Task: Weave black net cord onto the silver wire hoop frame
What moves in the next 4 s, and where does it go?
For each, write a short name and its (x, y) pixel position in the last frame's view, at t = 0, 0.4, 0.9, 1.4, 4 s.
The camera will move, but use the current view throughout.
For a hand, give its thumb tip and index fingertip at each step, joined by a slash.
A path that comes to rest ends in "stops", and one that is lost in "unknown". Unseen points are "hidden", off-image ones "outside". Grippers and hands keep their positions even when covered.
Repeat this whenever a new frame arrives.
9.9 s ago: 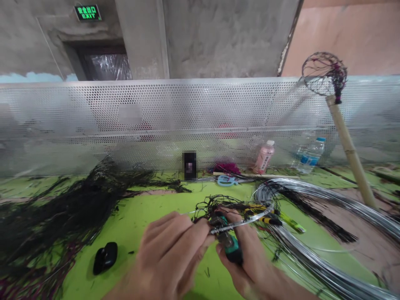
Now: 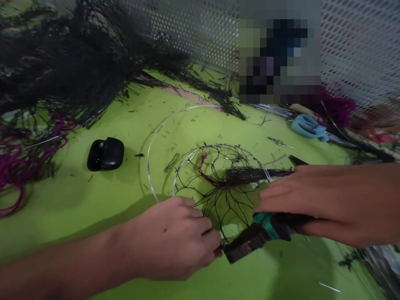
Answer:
green and black pliers: (270, 227) (266, 219) (263, 219) (260, 219) hidden
left hand: (220, 249)/(202, 251) (211, 247)/(201, 253) (210, 248)/(202, 253) (215, 246)/(203, 250) (235, 247)/(217, 242)
right hand: (296, 209)/(261, 213) (304, 212)/(252, 203) (291, 209)/(248, 204) (287, 208)/(250, 208) unknown

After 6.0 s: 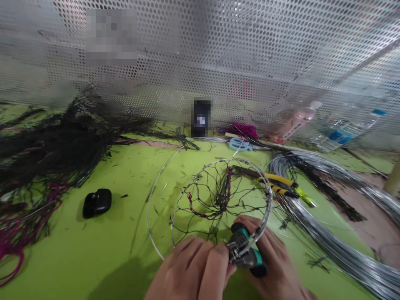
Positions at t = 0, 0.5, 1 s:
green and black pliers: (247, 250) (268, 272) (273, 271)
silver wire hoop with black net: (221, 208) (212, 206) (208, 202)
left hand: (221, 254)/(227, 251) (215, 243)/(226, 250) (216, 235)/(223, 242)
right hand: (247, 247)/(236, 222) (271, 283)/(253, 253) (272, 289)/(270, 293)

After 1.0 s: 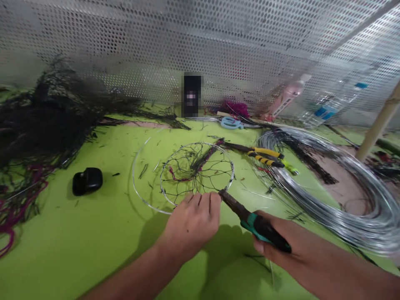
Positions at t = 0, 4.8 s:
green and black pliers: (255, 223) (224, 201)
right hand: (254, 237)/(252, 241) (234, 203)/(216, 182)

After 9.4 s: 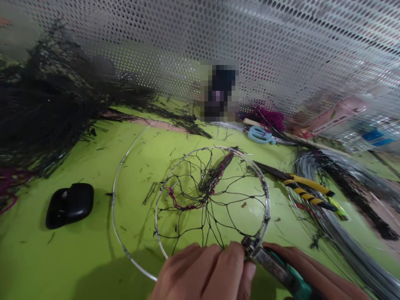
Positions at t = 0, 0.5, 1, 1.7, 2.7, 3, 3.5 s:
green and black pliers: hidden hidden hidden (271, 268) (335, 242) (340, 211) (387, 246)
silver wire hoop with black net: hidden hidden (197, 193) (189, 187) (206, 203) (205, 203) (232, 221)

